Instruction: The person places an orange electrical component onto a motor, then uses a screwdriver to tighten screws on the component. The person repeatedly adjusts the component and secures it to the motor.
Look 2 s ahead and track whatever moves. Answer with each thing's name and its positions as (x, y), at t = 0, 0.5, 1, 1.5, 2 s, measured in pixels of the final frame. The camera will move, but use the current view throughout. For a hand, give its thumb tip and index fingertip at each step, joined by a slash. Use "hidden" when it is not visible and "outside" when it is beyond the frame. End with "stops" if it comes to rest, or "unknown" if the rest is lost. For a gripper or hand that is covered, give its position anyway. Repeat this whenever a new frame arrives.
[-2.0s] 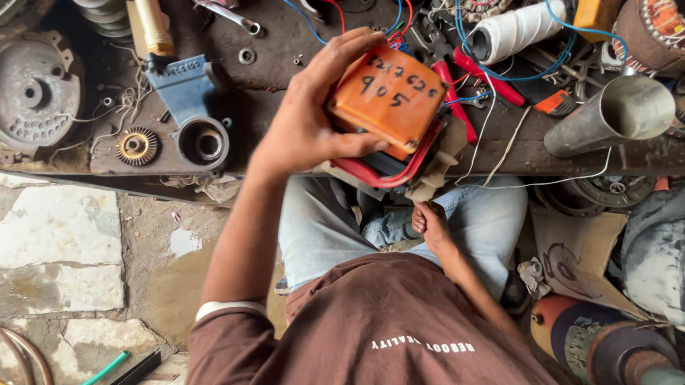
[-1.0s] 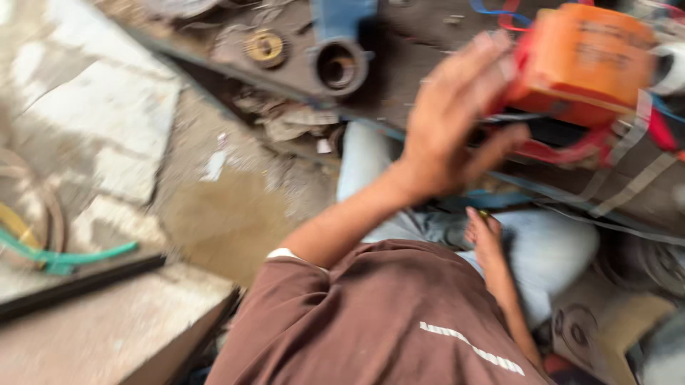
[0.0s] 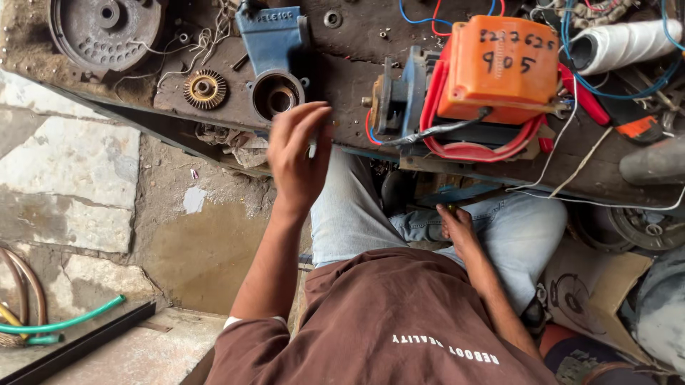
blue pump motor with orange terminal box and red handle: (476, 96) (476, 96) (466, 94) (464, 81) (468, 76)
yellow-handled screwdriver: (452, 210) (447, 211) (442, 210) (565, 190) (541, 166)
left hand: (329, 121)/(321, 101) (365, 102)/(363, 97) (355, 84)/(353, 116) (352, 78)/(348, 107) (353, 80)/(346, 109)
right hand: (439, 206)/(447, 219) (435, 208)/(443, 221) (432, 207)/(439, 220) (541, 175)/(561, 158) (520, 152)/(537, 129)

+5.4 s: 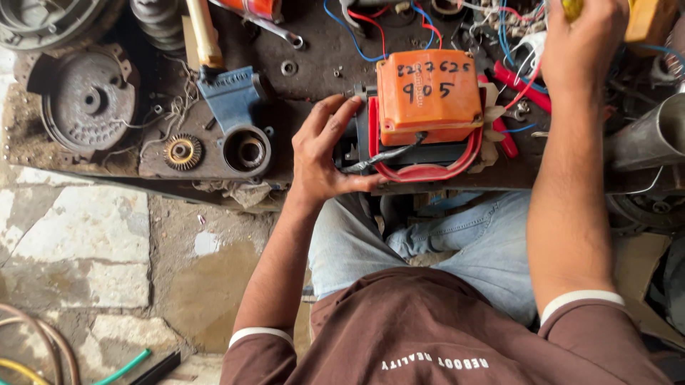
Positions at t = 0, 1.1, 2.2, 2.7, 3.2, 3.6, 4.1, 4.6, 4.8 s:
blue pump motor with orange terminal box and red handle: (423, 120) (415, 79) (424, 71) (424, 64) (425, 49) (426, 35) (422, 45) (419, 52) (419, 51)
yellow-handled screwdriver: (572, 9) outside (528, 1) (518, 7) outside outside (518, 23) (522, 35) (523, 39)
left hand: (389, 177)/(354, 98) (380, 112)/(345, 49) outside outside outside (414, 4)/outside (411, 18)/outside (409, 25)/outside (407, 24)/outside
right hand: outside outside outside outside outside outside outside (525, 18)/(489, 25) (545, 22)/(500, 34)

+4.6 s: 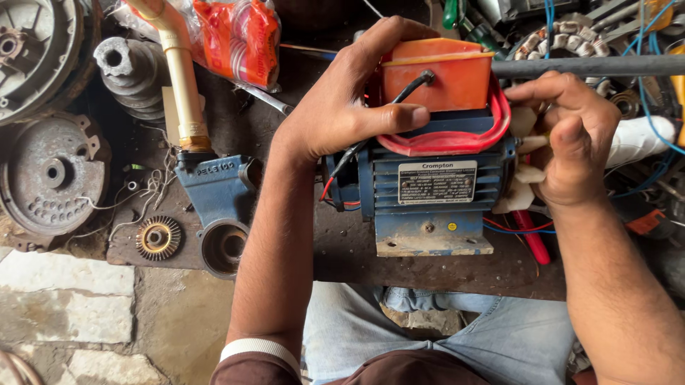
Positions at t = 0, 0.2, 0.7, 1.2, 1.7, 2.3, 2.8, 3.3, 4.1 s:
yellow-handled screwdriver: (561, 136) (561, 140) (569, 137) (577, 135) (585, 132) (575, 138) stops
left hand: (421, 120)/(428, 40) (419, 117)/(430, 39) (419, 115)/(425, 37) (423, 115)/(432, 30) (420, 110)/(431, 23) (419, 115)/(427, 34) (421, 113)/(431, 29) (419, 109)/(418, 27) (419, 109)/(417, 34)
right hand: (571, 131)/(517, 104) (597, 139)/(530, 116) (560, 130)/(525, 115) (562, 128)/(526, 109) (556, 123)/(521, 111) (549, 127)/(516, 115) (550, 132)/(516, 117) (550, 134)/(518, 121) (548, 136)/(519, 122)

